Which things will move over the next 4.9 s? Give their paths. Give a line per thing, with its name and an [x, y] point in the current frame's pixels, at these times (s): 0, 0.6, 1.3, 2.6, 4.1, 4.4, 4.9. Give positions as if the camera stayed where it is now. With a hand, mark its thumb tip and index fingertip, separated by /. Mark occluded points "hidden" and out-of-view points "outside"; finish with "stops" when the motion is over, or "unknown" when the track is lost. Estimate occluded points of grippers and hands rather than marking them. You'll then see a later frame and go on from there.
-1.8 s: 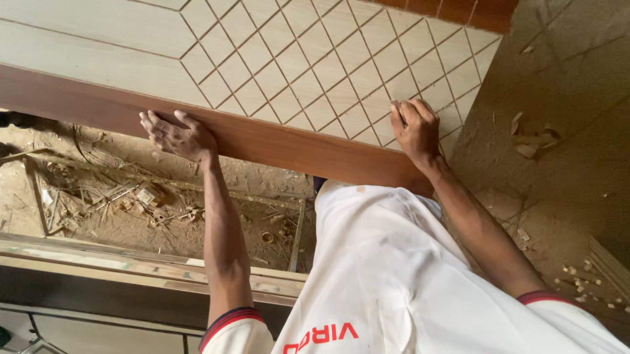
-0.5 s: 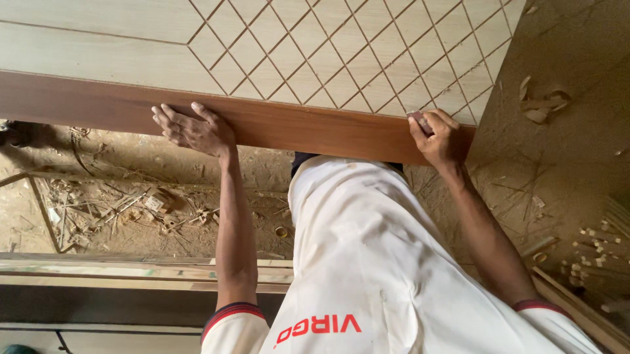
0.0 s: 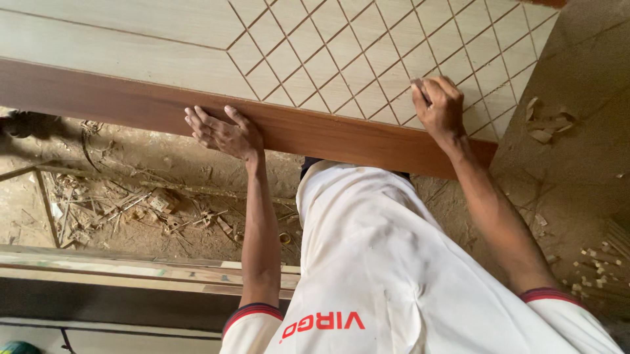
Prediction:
small folded piece of sandpaper: [418, 86] outside [430, 129] [351, 20] [371, 111] [323, 19] outside
left hand: [224, 104]/[192, 105] [229, 105]/[196, 106] [228, 109]/[197, 109] [187, 98]/[158, 100] [200, 100]/[166, 103] [201, 101]/[168, 103] [205, 97]/[169, 98]
right hand: [417, 89]/[422, 87] outside [423, 131]/[429, 128] [349, 20]/[353, 19] [367, 109]/[372, 108] [322, 24]/[327, 23] outside

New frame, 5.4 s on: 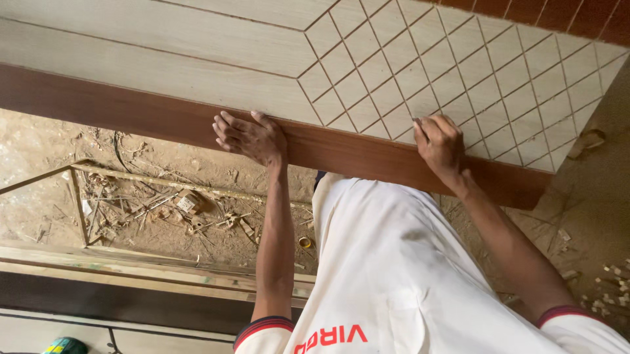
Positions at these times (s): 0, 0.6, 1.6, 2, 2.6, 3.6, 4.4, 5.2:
small folded piece of sandpaper: [417, 123] [403, 141] [352, 27] [372, 70] [377, 128] [331, 38] [354, 130] [365, 98]
left hand: [253, 112]/[221, 114] [253, 107]/[222, 110] [264, 106]/[230, 108] [263, 104]/[228, 106] [265, 105]/[231, 106] [199, 101]/[172, 103] [200, 100]/[174, 103] [195, 98]/[171, 102]
right hand: [415, 123]/[419, 121] [395, 140]/[403, 141] [346, 26]/[351, 25] [368, 70]/[373, 68] [368, 126]/[378, 127] [326, 40]/[332, 42] [347, 128]/[355, 129] [357, 96]/[364, 92]

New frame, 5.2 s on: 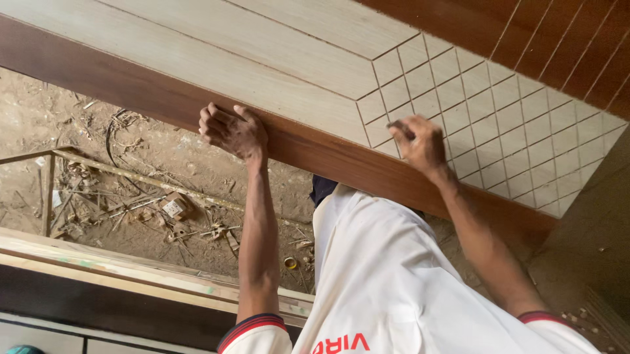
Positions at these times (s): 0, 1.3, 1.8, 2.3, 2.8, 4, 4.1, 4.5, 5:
small folded piece of sandpaper: [399, 128] [373, 71] [463, 46] [457, 57] [437, 68] [484, 73] [482, 73] [453, 92] [435, 100]
left hand: [233, 102]/[208, 102] [233, 103]/[210, 113] [230, 104]/[206, 115] [230, 105]/[206, 116] [232, 102]/[207, 112] [225, 108]/[188, 124] [223, 103]/[184, 115] [223, 105]/[184, 116] [227, 102]/[205, 113]
right hand: [392, 124]/[398, 122] [383, 60]/[380, 60] [466, 44]/[469, 37] [458, 53]/[457, 51] [433, 66]/[433, 64] [489, 68]/[485, 68] [489, 70]/[486, 68] [448, 90]/[452, 89] [431, 95]/[433, 94]

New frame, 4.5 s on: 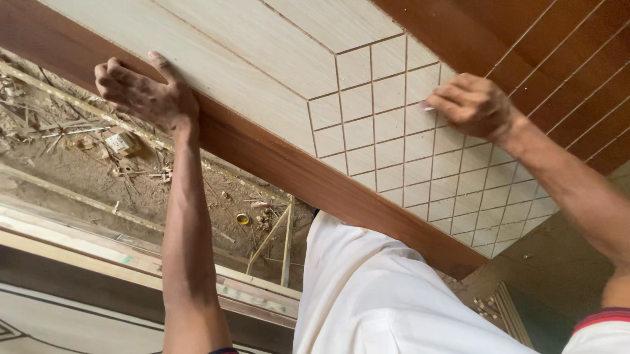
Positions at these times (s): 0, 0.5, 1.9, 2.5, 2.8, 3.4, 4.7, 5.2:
small folded piece of sandpaper: [427, 106] [404, 112] [455, 119] [403, 130] [311, 155] [508, 131] [440, 149] [356, 172]
left hand: [149, 53]/[88, 59] [154, 51]/[125, 57] [201, 75]/[154, 71] [212, 77]/[164, 77] [204, 72]/[156, 70] [194, 68]/[148, 64] [194, 72]/[148, 69] [205, 75]/[158, 77]
right hand: [423, 102]/[428, 102] [402, 105]/[404, 105] [457, 113]/[455, 116] [405, 124]/[404, 125] [320, 150]/[324, 151] [512, 127]/[513, 125] [446, 144]/[446, 144] [362, 169]/[363, 168]

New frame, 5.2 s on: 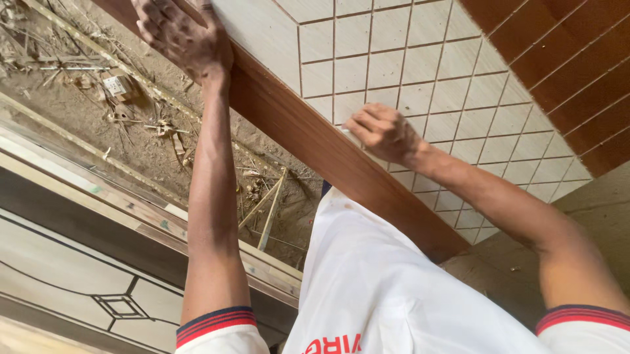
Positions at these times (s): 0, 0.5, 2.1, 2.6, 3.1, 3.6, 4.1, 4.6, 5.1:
small folded piece of sandpaper: [346, 128] [480, 112] [394, 149] [416, 139] [422, 137] [567, 145] [551, 147] [461, 155] [443, 154]
left hand: outside outside outside [268, 57]/[222, 40] [281, 68]/[235, 54] stops
right hand: [353, 126]/[354, 124] [480, 108]/[478, 107] [404, 145]/[405, 146] [419, 131]/[417, 133] [421, 128]/[417, 130] [557, 138]/[562, 131] [553, 145]/[554, 140] [476, 148]/[473, 149] [455, 149]/[452, 151]

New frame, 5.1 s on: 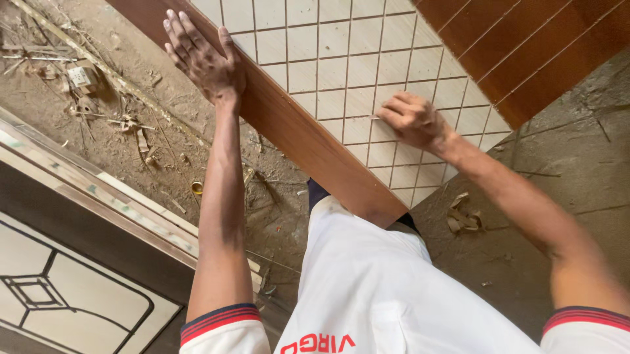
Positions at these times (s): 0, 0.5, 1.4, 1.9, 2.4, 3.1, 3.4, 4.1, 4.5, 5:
small folded piece of sandpaper: [376, 117] [384, 116] [361, 119] [391, 118] [497, 131] [463, 141] [403, 145] [393, 145] [361, 149] [442, 144]
left hand: [218, 21]/[173, 5] [223, 23]/[178, 8] [229, 29]/[185, 18] [220, 25]/[176, 10] [215, 25]/[174, 11] [214, 21]/[170, 6] [213, 19]/[168, 3] [223, 25]/[175, 15] [215, 20]/[170, 4] [213, 21]/[168, 6]
right hand: [387, 112]/[385, 113] [382, 110]/[381, 112] [358, 114]/[352, 115] [396, 113]/[393, 113] [497, 126]/[497, 123] [458, 136]/[457, 133] [405, 139]/[404, 138] [391, 141]/[388, 142] [373, 150]/[372, 147] [446, 139]/[448, 139]

